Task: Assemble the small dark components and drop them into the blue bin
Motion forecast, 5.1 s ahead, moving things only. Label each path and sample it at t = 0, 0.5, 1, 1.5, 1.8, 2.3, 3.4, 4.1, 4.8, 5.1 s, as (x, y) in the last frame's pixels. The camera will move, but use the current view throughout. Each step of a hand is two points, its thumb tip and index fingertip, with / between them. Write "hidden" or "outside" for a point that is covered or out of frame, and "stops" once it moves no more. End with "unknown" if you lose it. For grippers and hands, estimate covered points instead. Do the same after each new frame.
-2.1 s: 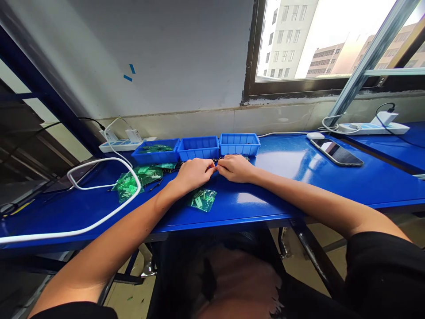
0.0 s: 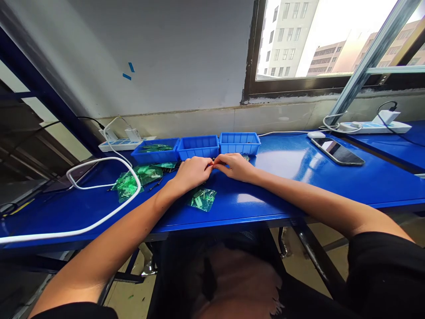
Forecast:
left hand: (212, 166)/(212, 169) (211, 166)/(212, 170) (211, 165)/(211, 170) (210, 167)/(210, 172) (212, 164)/(208, 173) (217, 172)/(216, 175) (220, 179)/(220, 176) stops
right hand: (212, 166)/(212, 167) (217, 168)/(213, 168) (218, 167)/(215, 168) (217, 167)/(216, 168) (218, 165)/(216, 165) (233, 143)/(230, 143) (229, 146)/(231, 146) (220, 165)/(217, 163) (221, 165)/(219, 167) (221, 167)/(220, 170)

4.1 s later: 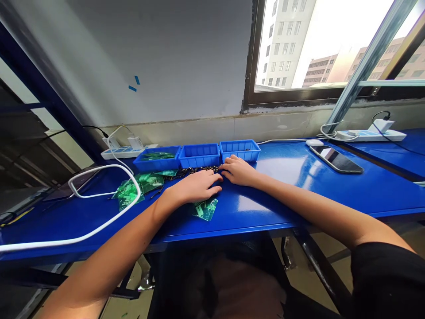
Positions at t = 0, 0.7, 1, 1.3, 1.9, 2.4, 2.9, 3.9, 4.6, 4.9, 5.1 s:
small dark component: hidden hidden hidden (217, 169) (217, 173) (215, 174) (214, 178) (218, 168) stops
left hand: (221, 188)/(220, 184) (220, 188)/(221, 183) (219, 186)/(218, 183) (216, 181)/(214, 178) (213, 177)/(212, 179) (213, 181)/(212, 181) (209, 178)/(209, 179) (217, 172)/(214, 172) stops
right hand: (221, 173)/(218, 170) (222, 173)/(220, 175) (222, 175)/(221, 177) (222, 174)/(221, 175) (219, 178)/(217, 179) (218, 181)/(216, 183) (219, 180)/(218, 183) (217, 168)/(221, 174) (219, 164)/(218, 168) stops

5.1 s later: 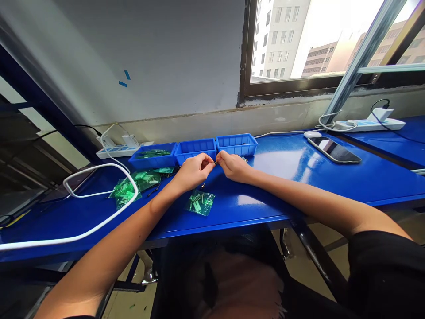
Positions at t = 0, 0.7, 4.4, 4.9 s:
right hand: (217, 160)/(214, 162) (216, 160)/(215, 163) (213, 169)/(216, 171) (213, 170)/(216, 170)

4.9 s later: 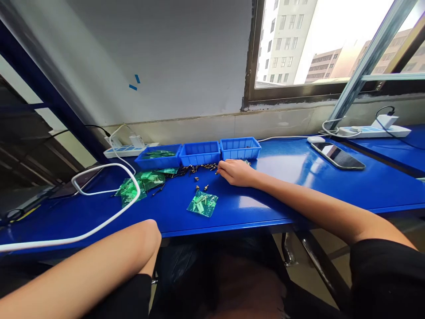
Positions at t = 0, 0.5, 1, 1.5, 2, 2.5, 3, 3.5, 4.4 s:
small dark component: (216, 171) (220, 165) (223, 159) (219, 165) stops
right hand: (215, 172)/(218, 172) (217, 173)/(215, 171) (225, 162)/(221, 160) (220, 166)/(219, 164) (221, 169)/(219, 167) (220, 168)/(219, 167) (222, 166)/(220, 165) (220, 168)/(218, 165) (218, 169)/(217, 167)

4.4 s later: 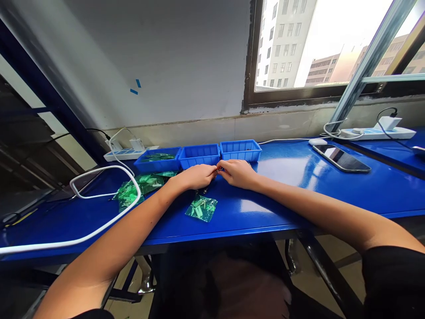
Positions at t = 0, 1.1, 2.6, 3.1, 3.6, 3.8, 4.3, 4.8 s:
left hand: (216, 174)/(214, 180) (214, 176)/(212, 184) (217, 172)/(215, 178) (217, 171)/(218, 174) (217, 171)/(217, 172) (216, 171)/(216, 170) (217, 169)/(216, 168) (216, 168)/(219, 169)

